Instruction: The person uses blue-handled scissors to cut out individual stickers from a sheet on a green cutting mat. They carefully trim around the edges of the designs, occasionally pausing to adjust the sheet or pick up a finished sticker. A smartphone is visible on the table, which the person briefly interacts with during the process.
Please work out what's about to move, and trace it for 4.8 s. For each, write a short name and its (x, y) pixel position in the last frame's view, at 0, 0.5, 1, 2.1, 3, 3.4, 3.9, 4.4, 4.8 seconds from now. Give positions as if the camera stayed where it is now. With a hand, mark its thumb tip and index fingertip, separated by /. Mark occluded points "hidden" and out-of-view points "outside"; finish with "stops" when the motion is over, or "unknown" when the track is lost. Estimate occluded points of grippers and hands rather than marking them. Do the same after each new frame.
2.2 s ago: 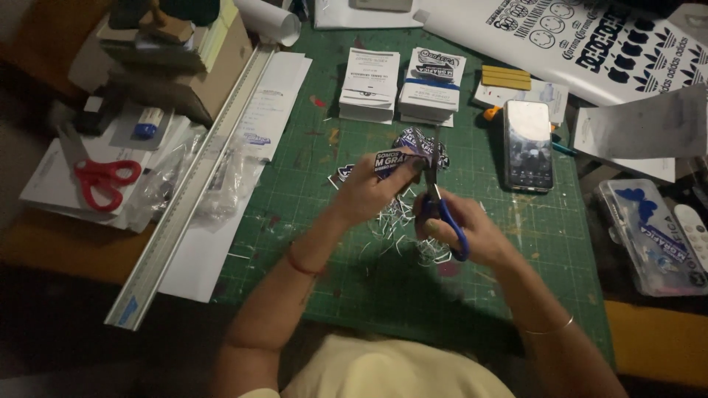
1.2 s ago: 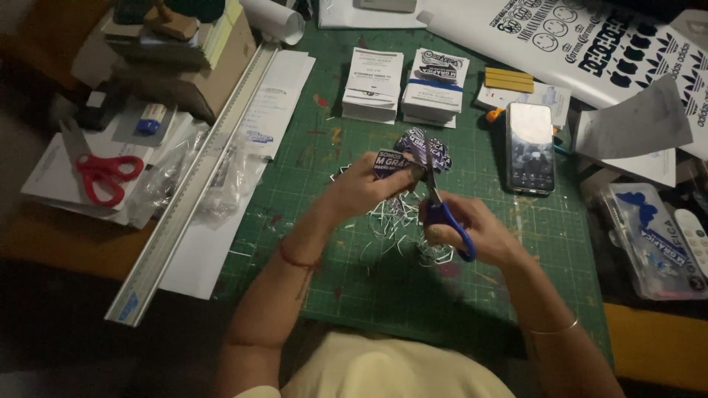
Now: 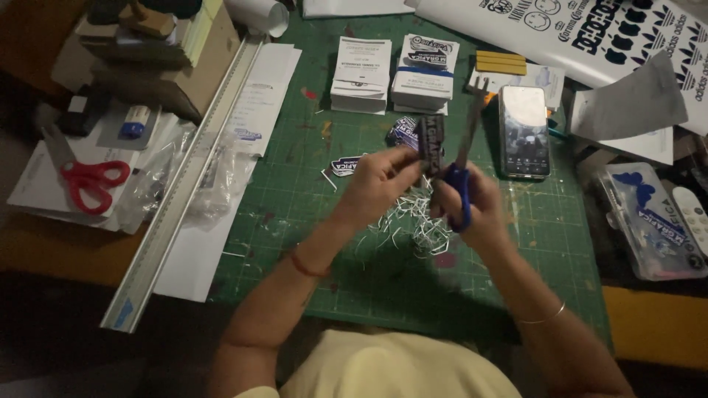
blue-handled scissors: (459, 171) (425, 189) (427, 190) (428, 190) (429, 187) (432, 190) (431, 194) stops
dark purple sticker with white lettering: (431, 144) (418, 132) (420, 134) (420, 136) (421, 139) (416, 146) (415, 153) (418, 159) (414, 167)
left hand: (425, 171)/(428, 168) (412, 158)/(411, 156) (410, 156)/(410, 152) (413, 163)/(414, 164) (414, 171)/(418, 173) (410, 162)/(411, 167) (412, 157)/(410, 167) (412, 156)/(411, 171) (406, 160)/(401, 178)
right hand: (431, 188)/(434, 184) (399, 221)/(407, 213) (402, 223)/(404, 207) (407, 216)/(404, 206) (410, 213)/(409, 203) (417, 222)/(417, 210) (413, 227)/(410, 212) (409, 228)/(413, 217) (417, 230)/(417, 217)

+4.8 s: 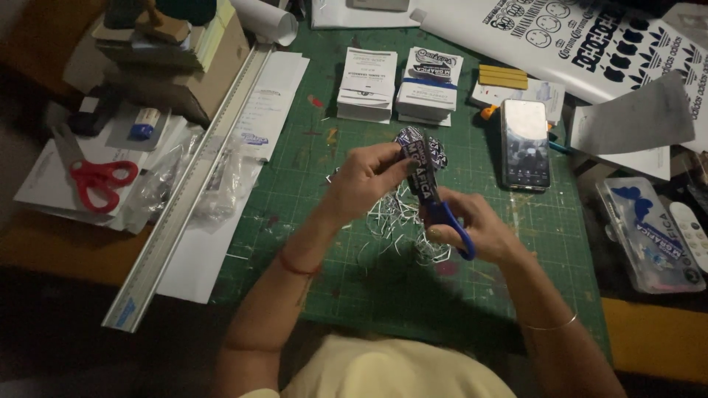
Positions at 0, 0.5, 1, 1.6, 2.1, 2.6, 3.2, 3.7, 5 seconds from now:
blue-handled scissors: (438, 206) (442, 201) (443, 198) (441, 206) (439, 207) (438, 206) (438, 201) (433, 209) (493, 153)
dark purple sticker with white lettering: (421, 174) (432, 173) (435, 175) (423, 182) (421, 192) (420, 195) (423, 200) (407, 207) hidden
left hand: (413, 166)/(408, 184) (426, 170)/(428, 185) (429, 171)/(430, 184) (417, 176)/(409, 192) (418, 182)/(407, 199) (417, 188)/(411, 202) (429, 191)/(421, 206) (407, 202)/(398, 212) (414, 132)/(408, 117)
right hand: (422, 235)/(422, 223) (421, 230)/(415, 216) (418, 226)/(420, 226) (426, 239)/(424, 224) (423, 239)/(420, 225) (420, 238)/(421, 225) (416, 233)/(415, 220) (426, 243)/(421, 229) (469, 165)/(467, 169)

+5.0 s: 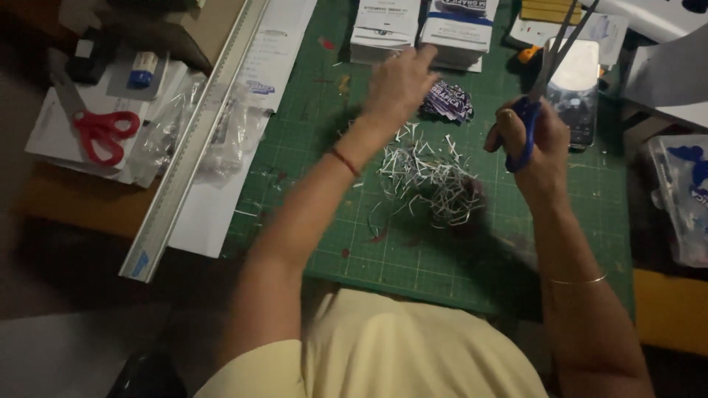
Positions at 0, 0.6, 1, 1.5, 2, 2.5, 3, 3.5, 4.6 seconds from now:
blue-handled scissors: (531, 102) (519, 105) (517, 106) (510, 111) (485, 126) (490, 124) (477, 129) (475, 132) (463, 144)
dark sticker with white lettering and border: (360, 123) (360, 123) (373, 111) (367, 102) (461, 109) (481, 100) (362, 96) (370, 88) (399, 117)
left hand: (437, 77)/(431, 58) (372, 127)/(367, 115) (366, 119)/(364, 98) (360, 102)/(359, 101) (422, 115)/(426, 109) (416, 129)/(418, 125) (367, 114)/(371, 108) (369, 105)/(365, 115) (399, 131)/(405, 134)
right hand: (500, 116)/(497, 121) (487, 121)/(486, 122) (487, 121)/(486, 120) (480, 127)/(479, 124) (450, 140)/(455, 136) (461, 137)/(464, 142) (450, 146)/(454, 138) (449, 150)/(452, 143) (428, 152)/(445, 119)

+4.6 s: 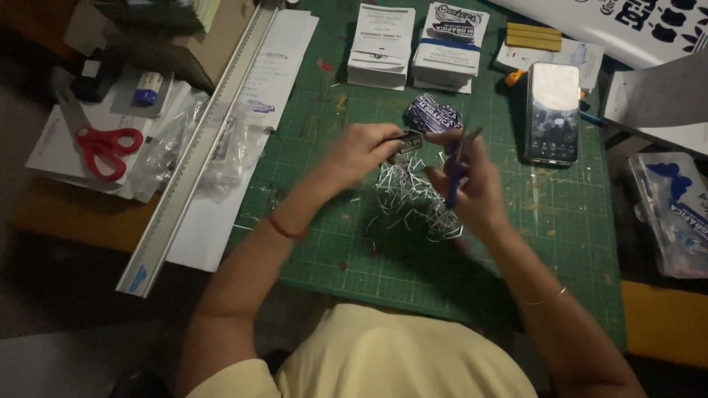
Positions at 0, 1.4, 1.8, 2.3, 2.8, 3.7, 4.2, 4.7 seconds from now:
blue-handled scissors: (457, 160) (463, 169) (462, 167) (467, 164) (483, 148) (438, 169) stops
dark sticker with white lettering and border: (405, 140) (374, 125) (372, 126) (401, 136) (441, 150) (411, 128) (415, 134) (416, 134)
left hand: (396, 148)/(402, 151) (366, 134)/(372, 117) (370, 137)/(368, 133) (364, 127)/(357, 125) (437, 163)/(443, 149) (431, 124)/(429, 143) (437, 134)/(437, 135) (436, 133)/(437, 137)
right hand: (424, 168)/(439, 137) (432, 173)/(445, 141) (429, 174)/(444, 143) (434, 175)/(446, 144) (460, 159)/(474, 136) (411, 197)/(413, 180) (410, 202)/(417, 188) (413, 196)/(417, 191)

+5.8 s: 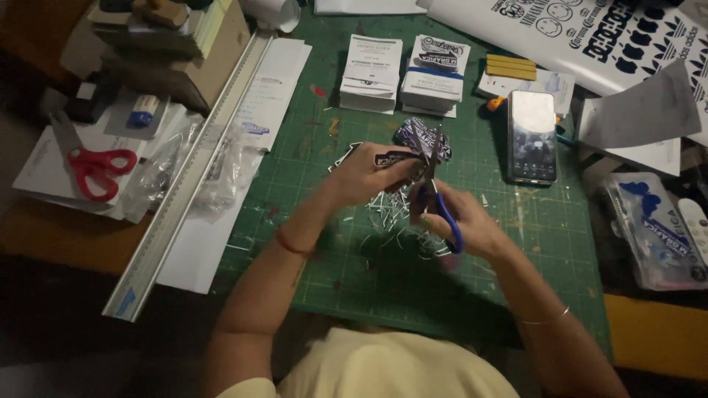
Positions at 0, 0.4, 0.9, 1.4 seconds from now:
dark sticker with white lettering and border: (398, 159) (392, 159) (391, 164) (405, 183)
left hand: (418, 163)/(402, 190) (410, 174)/(402, 190) (413, 178)/(399, 194) (417, 207)/(411, 213)
right hand: (409, 219)/(416, 212) (415, 226)/(415, 217) (412, 228)/(412, 218) (431, 209)/(420, 199)

